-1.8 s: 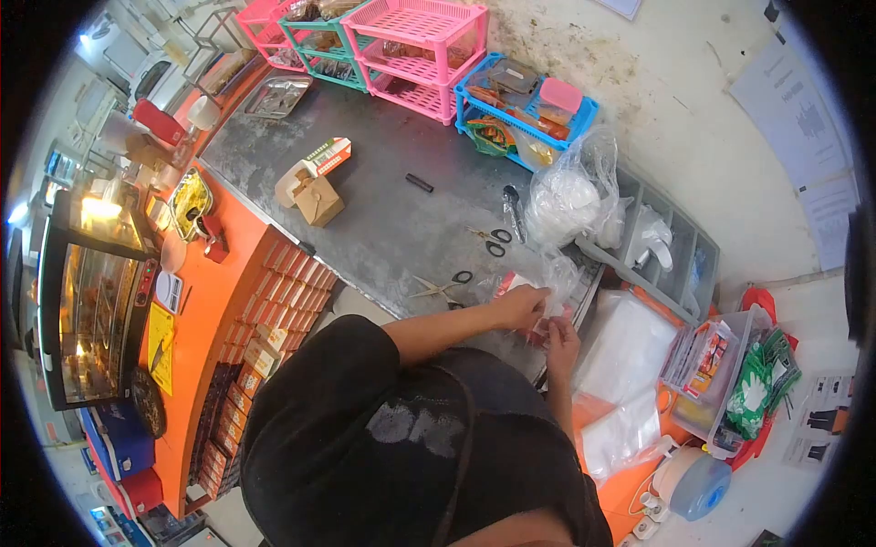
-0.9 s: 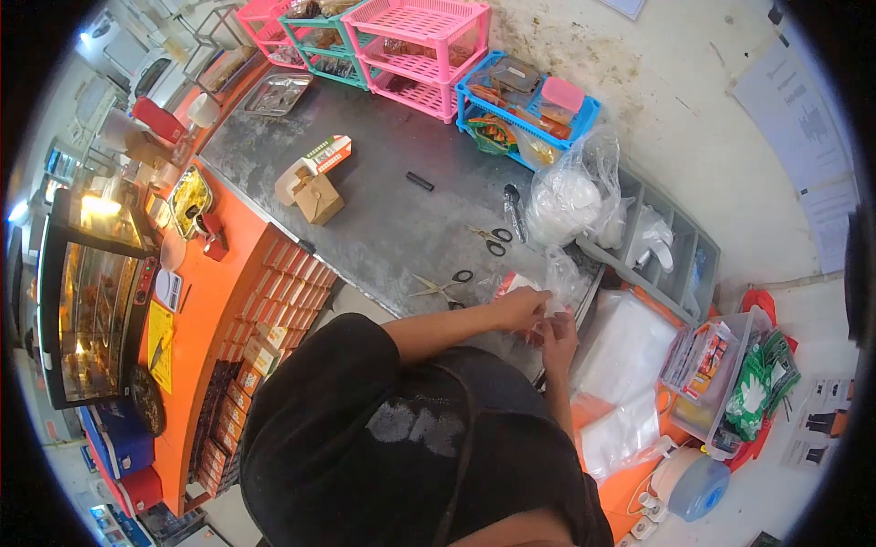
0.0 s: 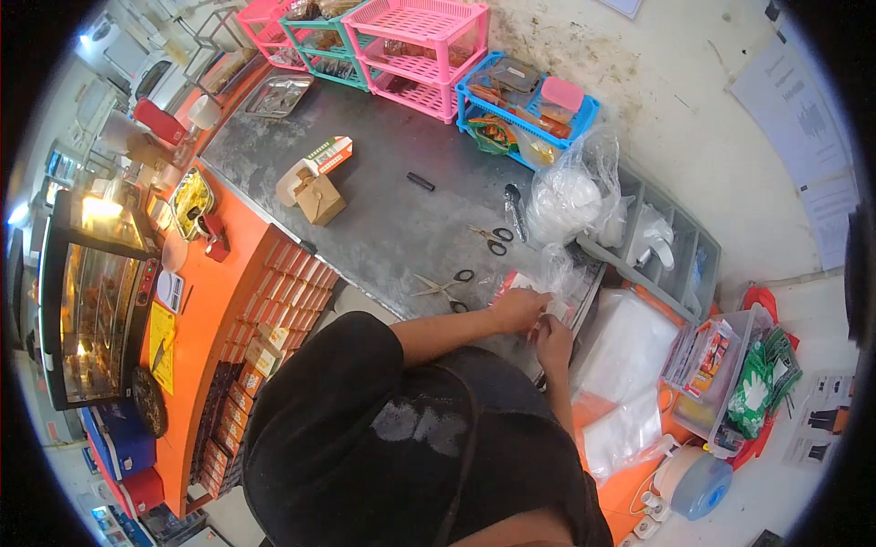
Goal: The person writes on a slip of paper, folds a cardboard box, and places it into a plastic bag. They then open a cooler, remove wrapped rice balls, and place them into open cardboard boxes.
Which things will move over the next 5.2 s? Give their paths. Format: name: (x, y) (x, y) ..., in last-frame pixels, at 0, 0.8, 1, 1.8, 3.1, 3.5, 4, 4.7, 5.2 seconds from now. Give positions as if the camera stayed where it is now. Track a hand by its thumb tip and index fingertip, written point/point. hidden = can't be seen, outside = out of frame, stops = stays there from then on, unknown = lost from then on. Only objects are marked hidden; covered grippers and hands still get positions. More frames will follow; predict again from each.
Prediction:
red and white box in clear plastic bag: (535, 293) (553, 323) (556, 357) (575, 525) stops
left hand: (538, 314)/(548, 298) (557, 324)/(559, 312) (556, 369)/(558, 359) (460, 499)/(483, 499) (250, 524)/(258, 522) (336, 546)/(344, 542) outside outside outside
right hand: (544, 323)/(540, 320) (524, 423)/(532, 419) (455, 471)/(459, 472) (301, 421)/(299, 417) (218, 479)/(221, 474) (234, 482)/(236, 480) outside outside outside

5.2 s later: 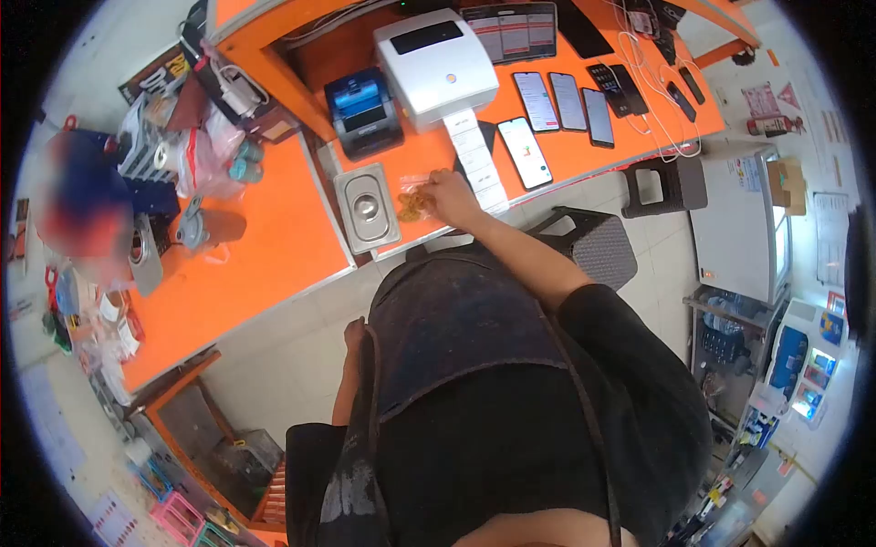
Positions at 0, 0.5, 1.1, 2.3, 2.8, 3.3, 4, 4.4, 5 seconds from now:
piece of fried snack: (418, 202) (421, 178) hidden hidden hidden hidden hidden hidden hidden
left hand: (365, 318)/(363, 320) (363, 302)/(360, 307) (351, 294)/(349, 296) (401, 249)/(395, 247) (400, 321)/(400, 310) (430, 442)/(432, 433) (504, 438)/(495, 429) (510, 456)/(505, 460) (444, 510)/(444, 499)
right hand: (428, 202)/(421, 192) (426, 183)/(425, 176) outside (585, 360)/(601, 338) (443, 463)/(446, 458) (263, 402)/(261, 398) (456, 463)/(453, 456) (469, 464)/(464, 456) (370, 534)/(369, 526)

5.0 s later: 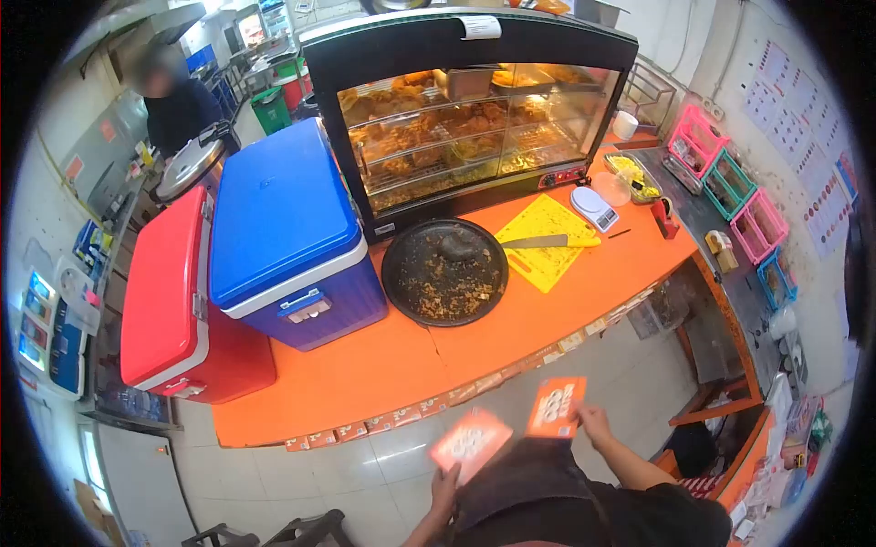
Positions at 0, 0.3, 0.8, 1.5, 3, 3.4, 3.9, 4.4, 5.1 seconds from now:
orange Mang Katsu cardboard box: (557, 408) (609, 347) (569, 290) (599, 269) (599, 253) stops
orange Mang Katsu cardboard box: (471, 444) (512, 341) (532, 303) (532, 303) (574, 271) (561, 303) (548, 291) (537, 268) (537, 268)
blue cooler lid: (278, 208) (278, 208) (278, 208) (278, 208) (278, 208) (278, 208) (278, 208) (275, 211) (176, 220)
left hand: (458, 464)/(456, 460) (497, 359)/(478, 350) (558, 285)/(574, 283) (607, 244)/(613, 243) (562, 252)/(569, 255) (532, 276)/(542, 286) (332, 271)/(325, 274) (310, 267)/(277, 225) (208, 251)/(181, 232)
right hand: (574, 404)/(571, 420) (642, 346)/(628, 362) (620, 264)/(615, 287) (637, 246)/(614, 240) (603, 261)/(589, 260) (594, 304)/(587, 305) (572, 320)/(578, 306) (345, 202)/(360, 181) (232, 136)/(221, 103)

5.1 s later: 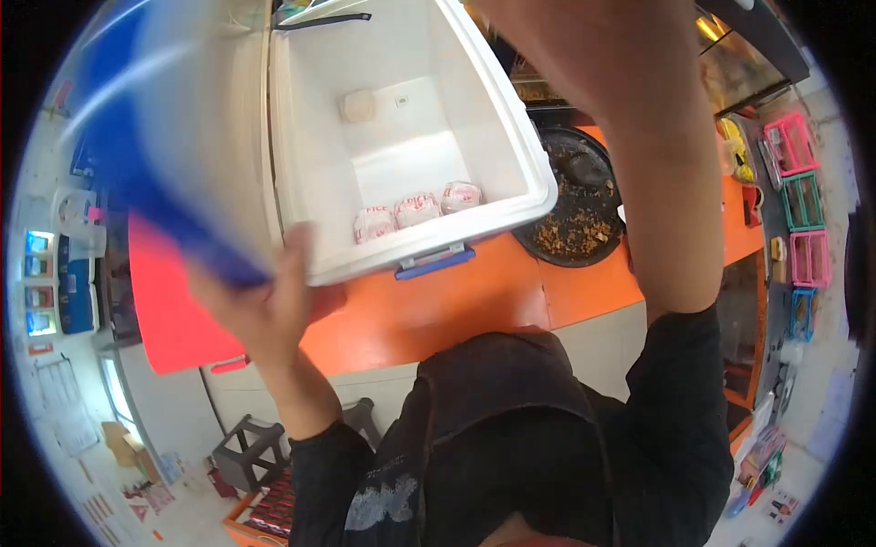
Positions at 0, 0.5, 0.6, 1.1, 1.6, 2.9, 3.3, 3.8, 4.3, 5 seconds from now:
blue cooler lid: (192, 137) (163, 183) (163, 172) (153, 171) (148, 165) (406, 101) stops
white wrapped rice ball: (359, 105) (359, 105) (359, 105) (348, 110) (347, 72) (702, 275) (729, 287) (738, 254) (704, 247) (709, 249)
white wrapped rice ball: hidden hidden hidden hidden hidden (178, 117) (172, 118) (242, 176) (679, 255) (672, 266)
left hand: (294, 231)/(216, 198) (201, 321)/(164, 345) (201, 329)/(164, 349) (196, 367)/(162, 368) (202, 279)/(158, 269) (172, 114)/(173, 122) (170, 110)/(173, 125) (308, 162)/(257, 146) (681, 256)/(664, 246) (668, 272)/(656, 256)

